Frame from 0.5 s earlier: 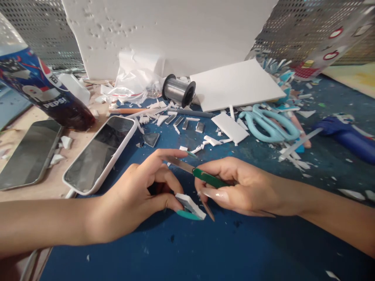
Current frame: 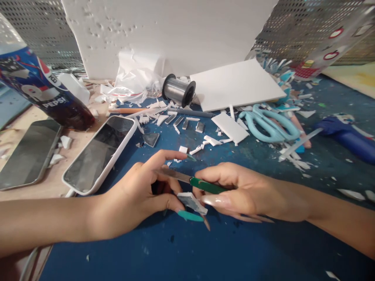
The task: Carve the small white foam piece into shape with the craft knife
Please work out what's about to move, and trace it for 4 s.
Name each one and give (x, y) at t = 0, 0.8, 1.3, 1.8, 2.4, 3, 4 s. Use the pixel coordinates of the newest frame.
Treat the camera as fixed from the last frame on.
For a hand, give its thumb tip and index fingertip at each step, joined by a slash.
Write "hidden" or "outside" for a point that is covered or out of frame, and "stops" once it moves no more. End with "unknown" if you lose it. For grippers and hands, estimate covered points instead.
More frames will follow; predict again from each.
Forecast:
green craft knife: (198, 183) (198, 182) (197, 186) (198, 184) (212, 153) (208, 158) (207, 165)
pointed grey and white foam piece: (192, 203) (192, 204) (192, 204) (192, 203) (185, 179) (176, 170) (182, 180)
left hand: (183, 199)/(187, 162) (184, 200)/(183, 189) (182, 198)/(187, 161) (183, 200)/(187, 161) (181, 187)/(185, 155) (179, 177)/(183, 160) (178, 187)/(177, 160)
right hand: (202, 199)/(205, 209) (201, 199)/(209, 206) (204, 206)/(210, 214) (203, 209)/(211, 210) (199, 163)/(208, 176) (190, 172)/(185, 169) (195, 177)/(189, 184)

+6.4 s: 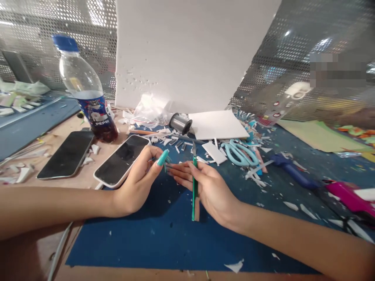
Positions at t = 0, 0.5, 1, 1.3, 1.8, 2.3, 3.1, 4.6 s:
green craft knife: (195, 180) (221, 188) (223, 145) (187, 144) (201, 155) (228, 141) (219, 157) (219, 157)
pointed grey and white foam piece: (166, 166) (170, 172) (178, 188) (177, 188) (179, 192) (184, 170) (184, 161) (184, 161)
fan-shaped dark grey foam piece: (158, 155) (158, 155) (158, 155) (158, 155) (158, 155) hidden hidden (170, 169)
small white foam scrap: hidden hidden hidden hidden (187, 159) (209, 172) stops
left hand: (161, 157)/(162, 163) (165, 173)/(165, 178) (174, 187)/(174, 191) (175, 187)/(173, 191) (172, 195)/(175, 193) (177, 168)/(184, 167) (167, 158)/(165, 143) (178, 172)/(178, 155)
right hand: (184, 160)/(181, 164) (223, 160)/(219, 164) (205, 145)/(214, 152) (175, 146)/(183, 145) (187, 157)/(196, 160) (216, 145)/(222, 145) (236, 145)/(239, 143) (252, 148)/(257, 146)

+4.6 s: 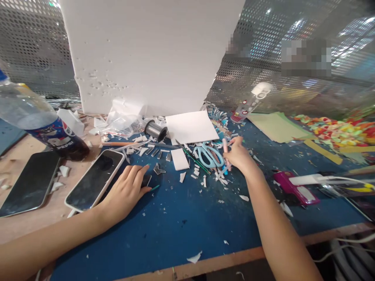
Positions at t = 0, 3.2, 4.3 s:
pink pen: hidden (218, 145) (149, 206)
left hand: (151, 185)/(151, 168) (146, 183)/(154, 174) (142, 210)/(139, 207)
right hand: (222, 148)/(226, 145) (207, 151)/(211, 139) (151, 202)/(149, 192)

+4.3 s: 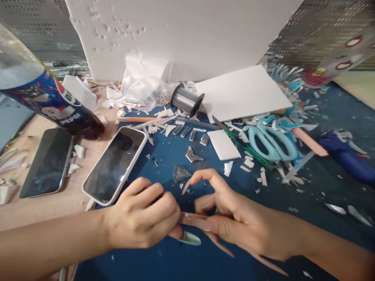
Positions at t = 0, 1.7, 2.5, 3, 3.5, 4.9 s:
fan-shaped dark grey foam piece: (181, 173) (181, 173) (181, 173) (188, 185) (186, 189) (186, 192)
pink pen: (190, 219) (201, 237) (227, 197) (242, 175) (248, 177) (222, 166)
clear pen cap: hidden hidden hidden (162, 181) (164, 180) (169, 188)
left hand: (183, 230)/(172, 212) (184, 226)/(175, 228) unknown
right hand: (195, 217)/(186, 194) (190, 231)/(202, 261) unknown

